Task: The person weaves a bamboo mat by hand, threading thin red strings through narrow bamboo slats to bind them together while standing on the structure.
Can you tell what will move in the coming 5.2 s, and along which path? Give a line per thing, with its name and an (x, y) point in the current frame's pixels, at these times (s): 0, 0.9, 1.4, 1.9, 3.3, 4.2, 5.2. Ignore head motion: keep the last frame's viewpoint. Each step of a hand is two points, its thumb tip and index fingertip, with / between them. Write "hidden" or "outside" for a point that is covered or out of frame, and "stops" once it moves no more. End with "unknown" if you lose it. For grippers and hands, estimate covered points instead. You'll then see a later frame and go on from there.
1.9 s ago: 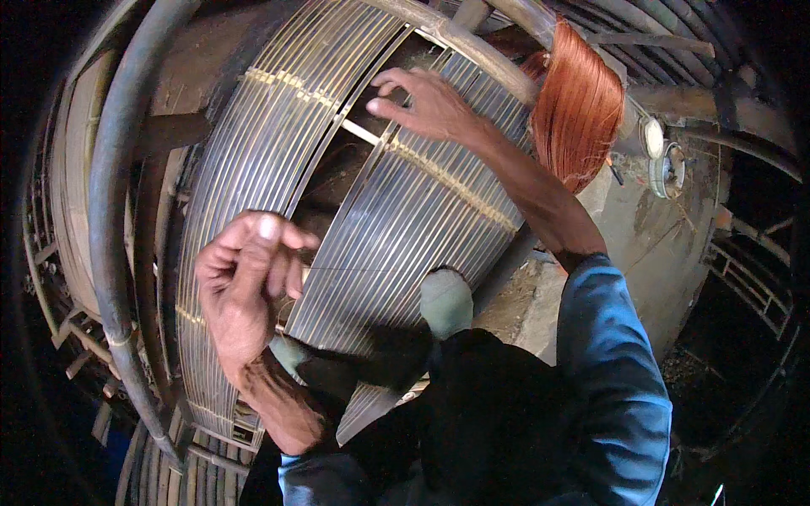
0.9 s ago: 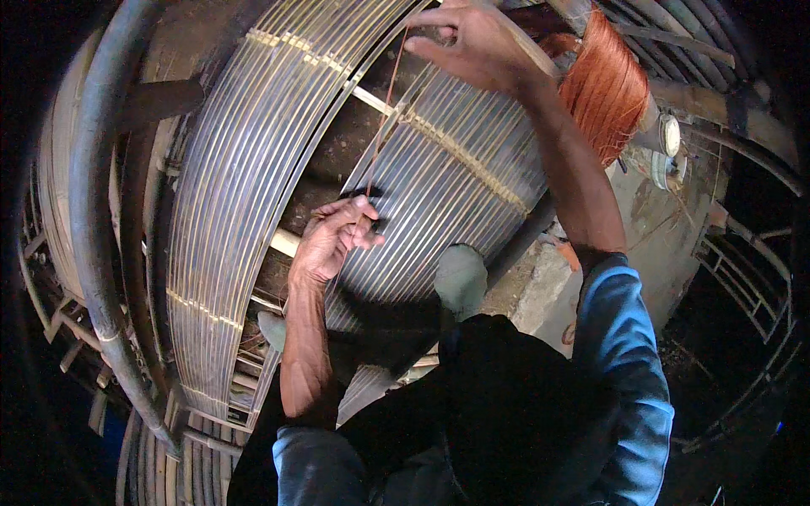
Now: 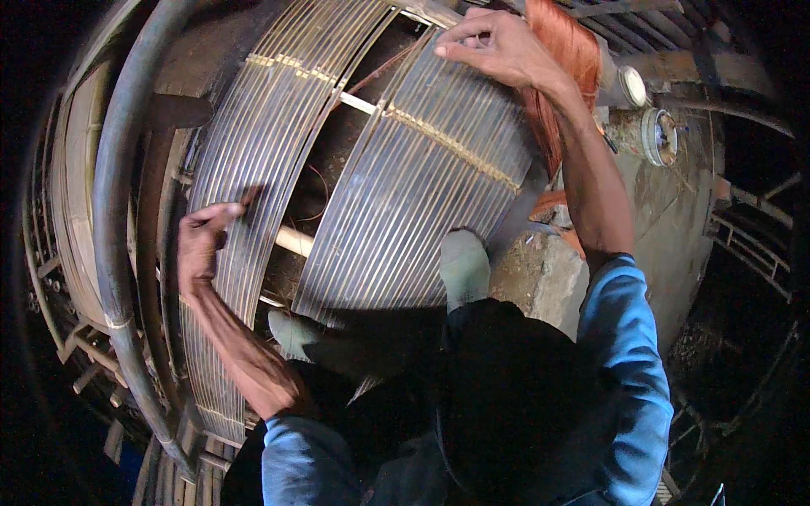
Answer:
thin red string: (373, 76) (380, 68) (459, 111) (443, 132) (387, 115) (396, 119) (377, 127)
long narrow bamboo slat: (337, 192) (337, 192) (337, 192) (337, 192) (337, 192) (356, 164) (331, 197)
left hand: (234, 207)/(235, 208) (349, 121)/(353, 125) (339, 131)/(343, 131) (342, 115)/(355, 116) (360, 118)/(380, 129) (355, 137)/(347, 136) (346, 163)/(342, 168)
right hand: (444, 56)/(447, 45) (434, 75)/(423, 73) (740, 216)/(729, 190) (610, 189)/(611, 176) (397, 121)/(399, 119) (397, 135)/(401, 162) (372, 144)/(379, 168)

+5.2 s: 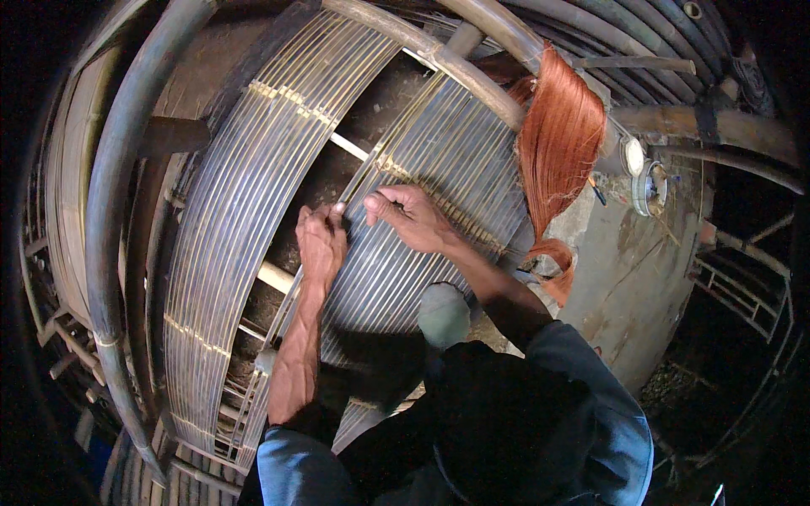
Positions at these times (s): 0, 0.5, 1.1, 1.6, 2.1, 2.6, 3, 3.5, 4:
thin red string: (373, 181) (345, 205) (347, 123) (378, 127) (444, 164) (412, 166) (383, 161) (379, 189) (396, 179)
long narrow bamboo slat: (321, 240) (336, 226) stops
left hand: (339, 208)/(335, 210) (325, 200)/(364, 179) (338, 169)/(328, 170) (337, 159)/(345, 160) (341, 166)/(347, 171) (361, 165)/(369, 166) (362, 165)/(369, 172) (361, 170)/(366, 176) (267, 208)/(262, 212)
right hand: (367, 200)/(371, 221) (325, 194)/(318, 180) (366, 135)/(349, 129) (483, 117)/(472, 122) (716, 287)/(705, 272) (449, 185)/(469, 151) (414, 142)/(402, 161) (386, 202)/(389, 226) (412, 197)/(424, 215)

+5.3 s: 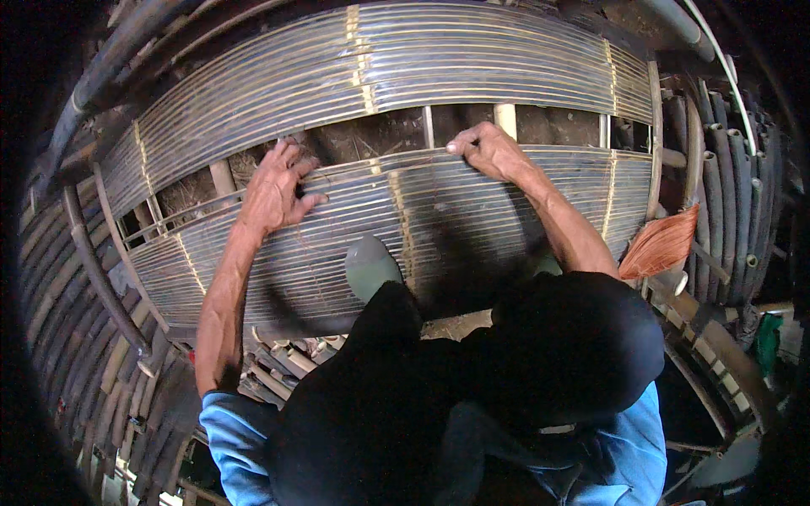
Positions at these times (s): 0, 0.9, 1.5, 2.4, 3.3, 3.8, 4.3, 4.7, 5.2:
thin red string: (433, 190) (262, 257) (344, 220) (423, 173) (424, 141) (419, 192) (342, 263) (346, 261) (432, 167)
left hand: (317, 194)/(314, 161) (219, 290)/(215, 298) (203, 258)/(175, 215) (416, 132)/(410, 137) (150, 354)/(142, 359) (416, 202)/(414, 204) (321, 293)/(347, 305) (275, 270)/(300, 301) (283, 290)/(306, 317)
right hand: (449, 145)/(455, 151) (407, 181)/(430, 123) (373, 231)/(381, 223) (442, 136)/(434, 126) (462, 133)/(463, 138) (405, 347)/(404, 340) (436, 126)/(435, 115) (413, 156)/(418, 138) (385, 242)/(407, 221)

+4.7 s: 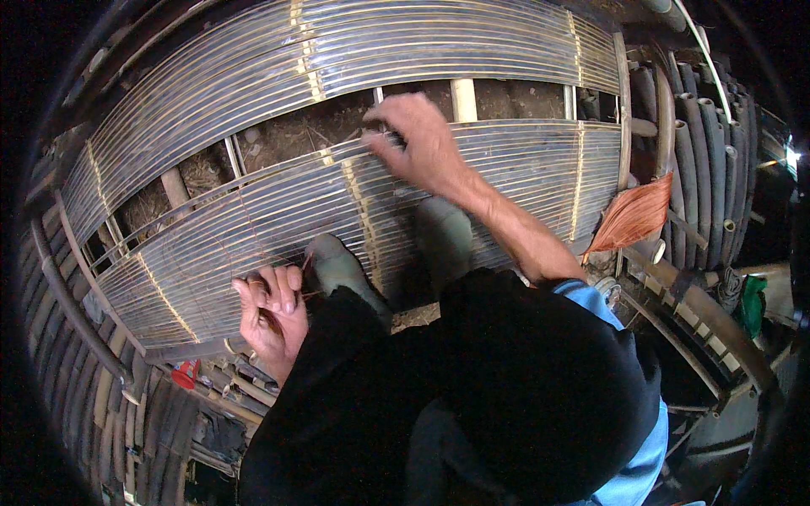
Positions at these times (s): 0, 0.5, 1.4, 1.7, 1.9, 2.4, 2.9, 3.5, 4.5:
thin red string: (308, 259) (389, 152) hidden hidden hidden hidden hidden hidden hidden
thin red string: (246, 218) (246, 218) (246, 218) (246, 218) (246, 218) (246, 218) (246, 218) (246, 218) (211, 265)
long narrow bamboo slat: (309, 154) (309, 154) (309, 154) (305, 159) (304, 161) (251, 180) (235, 183) (256, 177) (278, 167)
left hand: (232, 279)/(262, 309) (244, 299)/(272, 325) (208, 351)/(214, 356) (282, 424)/(283, 429) (249, 368)/(241, 372) (130, 248)/(115, 248) (113, 246)/(110, 251) (204, 227)/(194, 214) (181, 266)/(176, 268)
right hand: (368, 140)/(373, 120) (346, 234)/(367, 210) (393, 147)/(394, 137) (274, 158)/(289, 149) (273, 164)/(297, 162) (288, 159)/(300, 155) (296, 154)/(328, 157) (287, 161)/(314, 160) (290, 161)/(303, 155)

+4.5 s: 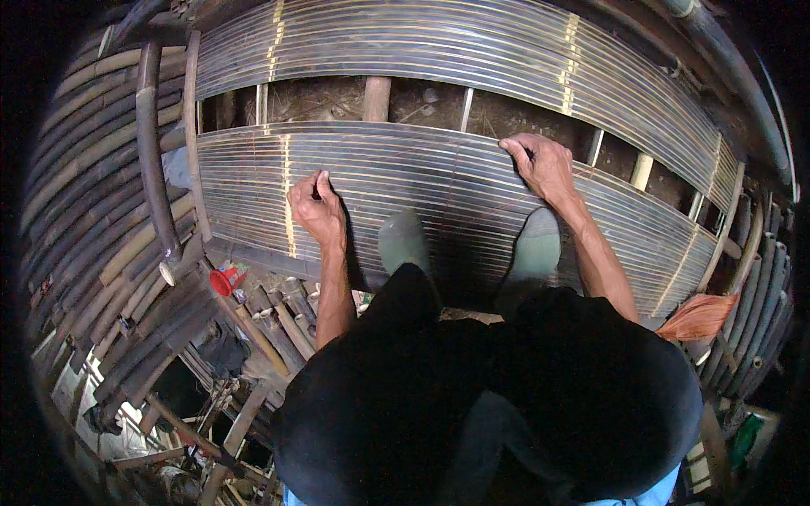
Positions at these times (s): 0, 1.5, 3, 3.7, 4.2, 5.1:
thin red string: (380, 190) (456, 144) (438, 172) (441, 156) (445, 160) (414, 183)
left hand: (326, 175)/(316, 174) (450, 109)/(455, 106) (311, 197)/(300, 199) (423, 152)/(418, 150) (418, 159)/(414, 162) (376, 152)/(385, 180)
right hand: (506, 143)/(508, 143) (470, 118)/(464, 111) (481, 133)/(488, 138) (473, 137)/(480, 142) (473, 138)/(477, 141) (420, 183)/(437, 176)

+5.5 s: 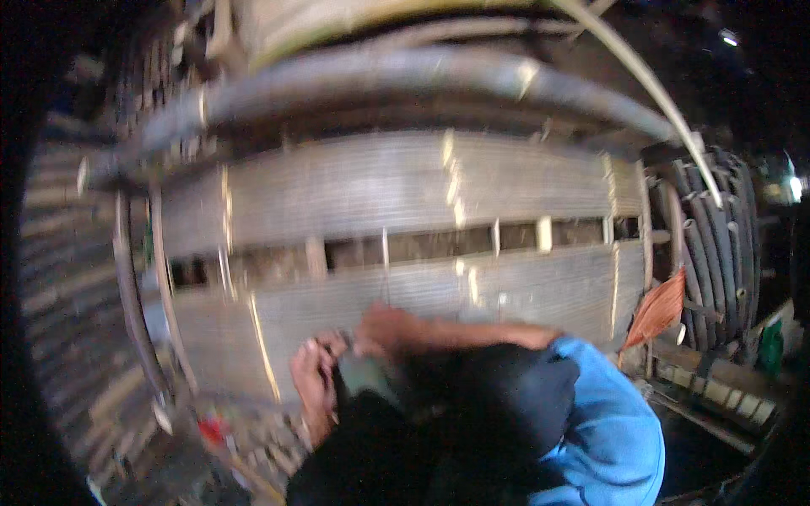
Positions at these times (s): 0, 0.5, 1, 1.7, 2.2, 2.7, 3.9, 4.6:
thin red string: (352, 344) (385, 301) hidden hidden hidden hidden hidden hidden
thin red string: hidden hidden hidden hidden (228, 318) (215, 330) (219, 292) (222, 331)
left hand: (310, 340)/(325, 358) (273, 397)/(271, 405) (198, 302)/(183, 300) (202, 288)/(193, 287) (220, 325)/(219, 327) (191, 344)/(196, 354) (201, 290)/(204, 270) (235, 362)/(230, 363)
right hand: (363, 355)/(371, 343) (383, 369)/(369, 358) (370, 262)/(374, 254) (243, 291)/(256, 280) (241, 293)/(258, 293) (237, 293)/(261, 290) (236, 286)/(240, 288) (210, 292)/(212, 299)

